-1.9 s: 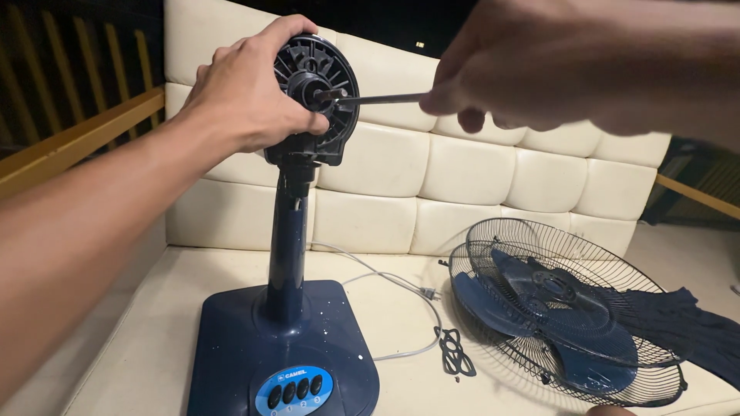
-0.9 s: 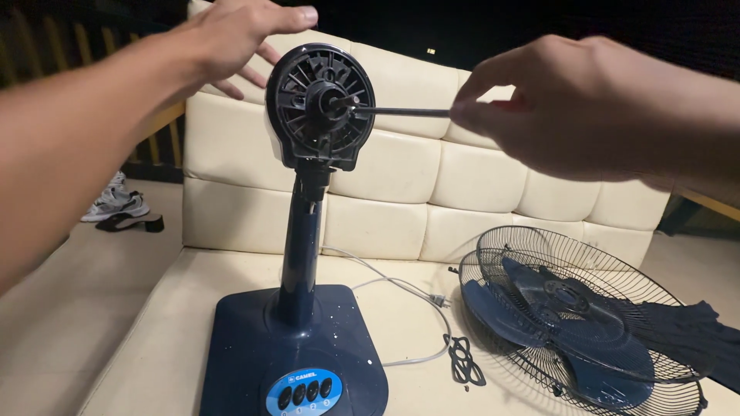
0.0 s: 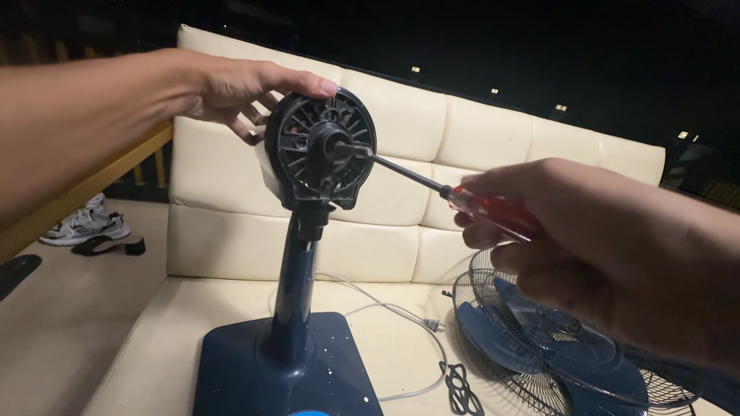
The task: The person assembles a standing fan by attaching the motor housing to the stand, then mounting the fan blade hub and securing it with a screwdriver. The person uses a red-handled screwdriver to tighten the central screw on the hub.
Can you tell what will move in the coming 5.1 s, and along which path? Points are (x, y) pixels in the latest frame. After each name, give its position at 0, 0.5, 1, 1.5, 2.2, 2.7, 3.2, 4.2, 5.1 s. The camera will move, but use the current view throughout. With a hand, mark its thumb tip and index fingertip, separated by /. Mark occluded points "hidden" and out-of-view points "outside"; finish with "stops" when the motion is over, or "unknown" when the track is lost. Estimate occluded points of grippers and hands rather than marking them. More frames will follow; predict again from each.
red-handled screwdriver: (451, 194) (445, 183) (449, 188) (456, 189) (450, 181) (445, 174) (445, 175) (538, 260) (665, 347)
front wire fan guard with center cap: (561, 324) (561, 324) (561, 324) (561, 324) (561, 324) (561, 324) (561, 324) (561, 324) (593, 292)
left hand: (325, 98)/(317, 102) (321, 75)/(312, 102) (324, 88)/(312, 91) (327, 88)/(310, 88) (327, 93)/(319, 91) (327, 96)/(319, 94) (320, 99)/(314, 95) (416, 53)/(393, 72) (573, 399)/(549, 374)
right hand: (472, 197)/(490, 232) (447, 196)/(490, 208) (471, 181)/(474, 212) (450, 212)/(486, 219) (471, 175)/(471, 207) (466, 197)/(493, 211) (499, 160)/(463, 179) (543, 272)/(544, 316) (634, 373)/(672, 378)

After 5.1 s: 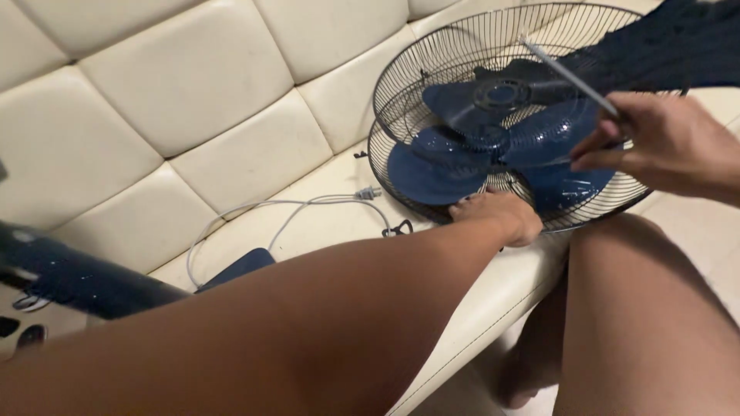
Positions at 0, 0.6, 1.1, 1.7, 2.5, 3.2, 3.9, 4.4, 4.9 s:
red-handled screwdriver: (613, 111) (594, 117) (606, 106) (623, 103) (508, 145) outside outside outside outside
front wire fan guard with center cap: (503, 95) (485, 102) (487, 102) (504, 86) (283, 402) stops
left hand: (524, 217)/(499, 199) (497, 236)/(497, 228) (475, 206)/(483, 205) (470, 197)/(473, 192) (388, 213)/(402, 206) outside unknown
right hand: (581, 160)/(625, 146) (576, 167)/(610, 151) (583, 159)/(615, 138) (585, 158)/(626, 139) (501, 148)/(511, 199) outside outside outside unknown

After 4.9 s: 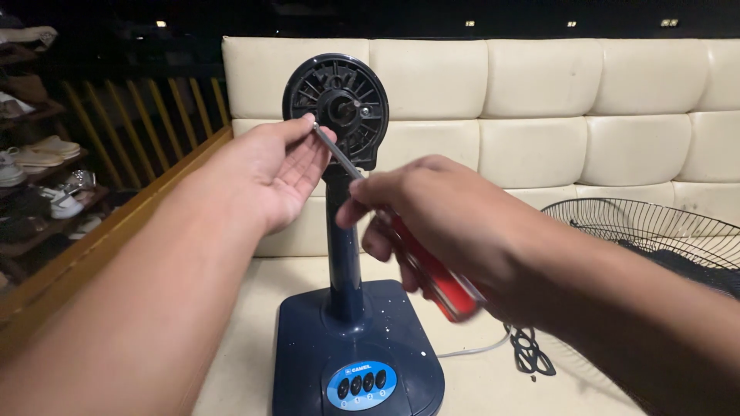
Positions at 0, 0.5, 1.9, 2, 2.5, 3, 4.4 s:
red-handled screwdriver: (391, 220) (353, 199) (338, 116) (340, 116) (337, 95) (324, 98) (304, 168)
left hand: (304, 119)/(311, 126) (308, 112)/(320, 119) (321, 89)/(335, 108) (326, 84)/(336, 104) (313, 90)/(328, 104) (320, 94)/(336, 109) (304, 97)/(316, 127)
right hand: (357, 189)/(344, 232) (337, 172)/(322, 201) (305, 74)/(327, 114) (308, 73)/(320, 109) (312, 49)/(320, 121) (323, 73)/(317, 122) (273, 110)/(308, 175)

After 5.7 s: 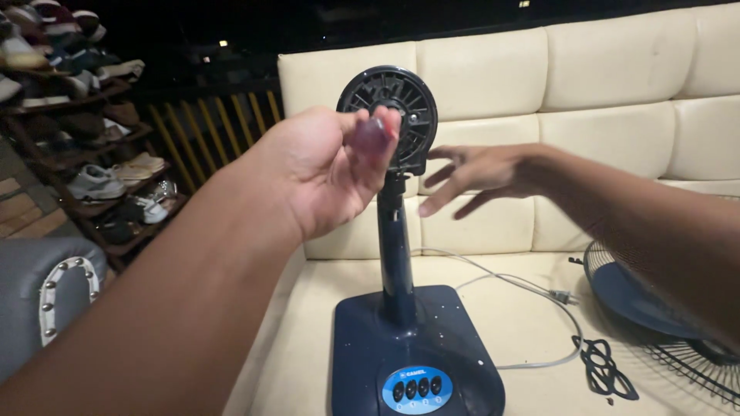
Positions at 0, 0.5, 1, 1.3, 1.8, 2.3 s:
red-handled screwdriver: (373, 131) (317, 106) (281, 100) (294, 123) (311, 150) (312, 161)
left hand: (351, 120)/(372, 123) (346, 100)/(382, 113) (329, 99)/(369, 121) (331, 118)/(360, 128) (341, 128)/(358, 133) (339, 139)/(353, 136)
right hand: (424, 209)/(428, 165) (388, 225)/(391, 196) (413, 214)/(408, 183) (453, 99)/(466, 85) (430, 111)/(418, 87) (421, 109)/(417, 89)

